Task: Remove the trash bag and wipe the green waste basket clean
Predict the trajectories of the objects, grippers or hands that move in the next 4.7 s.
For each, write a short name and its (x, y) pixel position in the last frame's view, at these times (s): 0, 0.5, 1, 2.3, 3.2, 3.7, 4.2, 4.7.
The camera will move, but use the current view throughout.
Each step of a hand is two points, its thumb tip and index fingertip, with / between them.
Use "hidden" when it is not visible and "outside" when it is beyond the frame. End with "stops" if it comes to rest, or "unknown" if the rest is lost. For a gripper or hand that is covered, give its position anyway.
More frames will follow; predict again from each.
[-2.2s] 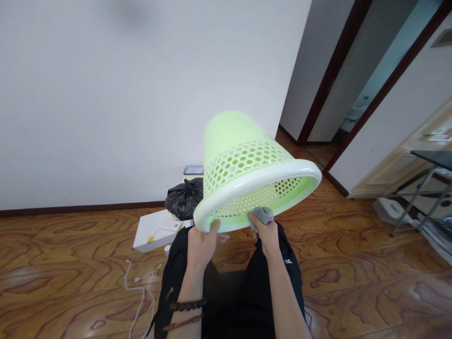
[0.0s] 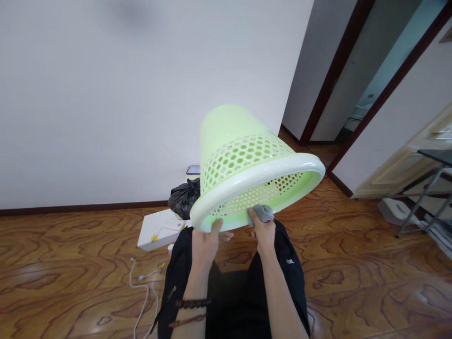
light green waste basket: (247, 169) (248, 168) (248, 168) (241, 180) (248, 168) (255, 168) (243, 180) (242, 175)
gray cleaning cloth: (262, 214) (262, 214) (274, 212) (261, 216) (267, 213) stops
right hand: (251, 209)/(252, 215) (250, 209)/(251, 216) (262, 209)/(269, 209) (251, 214)/(253, 218) (252, 210)/(260, 210) (256, 211)/(262, 211) unknown

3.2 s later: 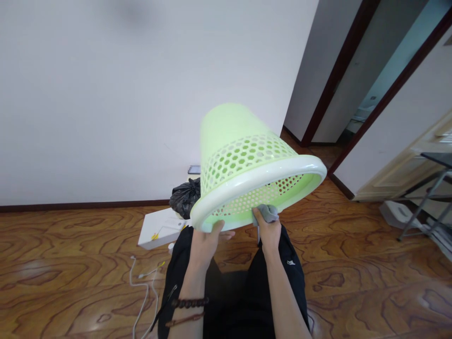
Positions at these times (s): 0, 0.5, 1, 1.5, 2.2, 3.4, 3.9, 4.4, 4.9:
light green waste basket: (249, 169) (255, 168) (244, 180) (243, 175) (240, 177) (244, 173) (244, 172) (242, 176) (242, 177)
gray cleaning cloth: (267, 213) (267, 213) (266, 213) (265, 214) (254, 216) hidden (266, 215) (257, 217) (253, 217)

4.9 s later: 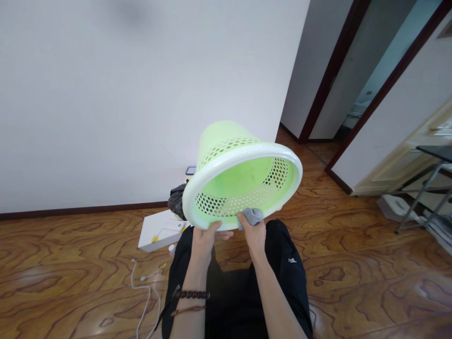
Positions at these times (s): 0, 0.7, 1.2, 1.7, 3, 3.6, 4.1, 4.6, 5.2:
gray cleaning cloth: (252, 216) (260, 215) (252, 217) (253, 215) (260, 217) (263, 213) (263, 212) (265, 212) (251, 213)
right hand: (245, 213)/(253, 212) (248, 213)/(257, 211) (245, 213)/(255, 212) (245, 212)/(251, 212) (249, 212)/(251, 217) (253, 212)/(262, 209) (252, 211)/(262, 208) (252, 211)/(258, 209) (245, 213)/(251, 209)

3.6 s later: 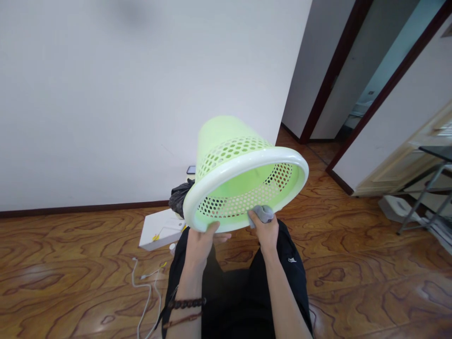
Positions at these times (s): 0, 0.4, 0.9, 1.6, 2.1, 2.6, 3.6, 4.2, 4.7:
gray cleaning cloth: (263, 214) (263, 213) (265, 213) (251, 214) (261, 212) (265, 213) (259, 215) (250, 217) (257, 217)
left hand: (222, 221)/(216, 215) (224, 220)/(216, 212) (224, 219)/(218, 213) (224, 219)/(218, 212) (225, 219)/(218, 213) (223, 220)/(217, 215) (227, 223)/(220, 214) (230, 224)/(225, 215) (232, 225)/(226, 215)
right hand: (253, 213)/(262, 210) (252, 212)/(262, 209) (252, 212)/(258, 209) (245, 213)/(251, 209) (249, 211)/(257, 210) (251, 211)/(258, 212) (246, 214)/(253, 212) (242, 215)/(255, 213) (248, 214)/(250, 214)

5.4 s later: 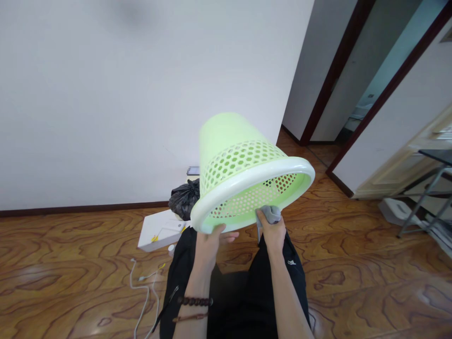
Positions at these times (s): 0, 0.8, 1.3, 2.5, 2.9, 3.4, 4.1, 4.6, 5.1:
gray cleaning cloth: (270, 215) (264, 215) (255, 218) (269, 214) (267, 218) (262, 217) (262, 216) (262, 216) (251, 218)
left hand: (228, 223)/(219, 212) (227, 223)/(217, 212) (227, 222)/(222, 215) (224, 225)/(219, 219) (229, 226)/(225, 221) (227, 224)/(222, 217) (225, 223)/(220, 218) (226, 223)/(221, 217) (226, 223)/(217, 213)
right hand: (256, 212)/(266, 213) (251, 213)/(259, 216) (246, 215)/(252, 217) (261, 211)/(262, 210) (257, 215)/(262, 215) (249, 215)/(254, 215) (252, 214)/(257, 214) (250, 216)/(253, 216) (245, 216)/(249, 215)

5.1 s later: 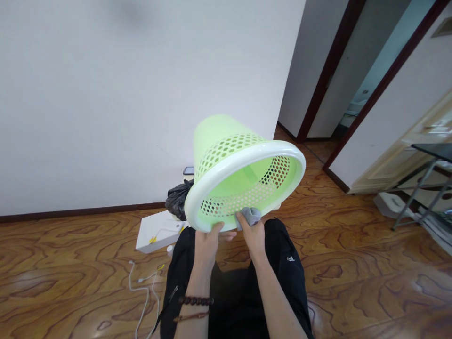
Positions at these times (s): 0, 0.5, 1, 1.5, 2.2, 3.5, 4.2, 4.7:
light green waste basket: (240, 173) (240, 173) (237, 173) (240, 170) (230, 175) (232, 170) (235, 173) (235, 173)
gray cleaning cloth: (249, 216) (249, 215) (253, 212) (249, 214) (260, 210) (255, 212) (264, 210) (253, 214)
right hand: (243, 214)/(248, 213) (241, 214)/(243, 214) (245, 212)/(249, 210) (245, 211)/(248, 209) (254, 208)/(255, 205) (246, 209)/(246, 208) (252, 208)/(256, 209) (246, 211)/(248, 213)

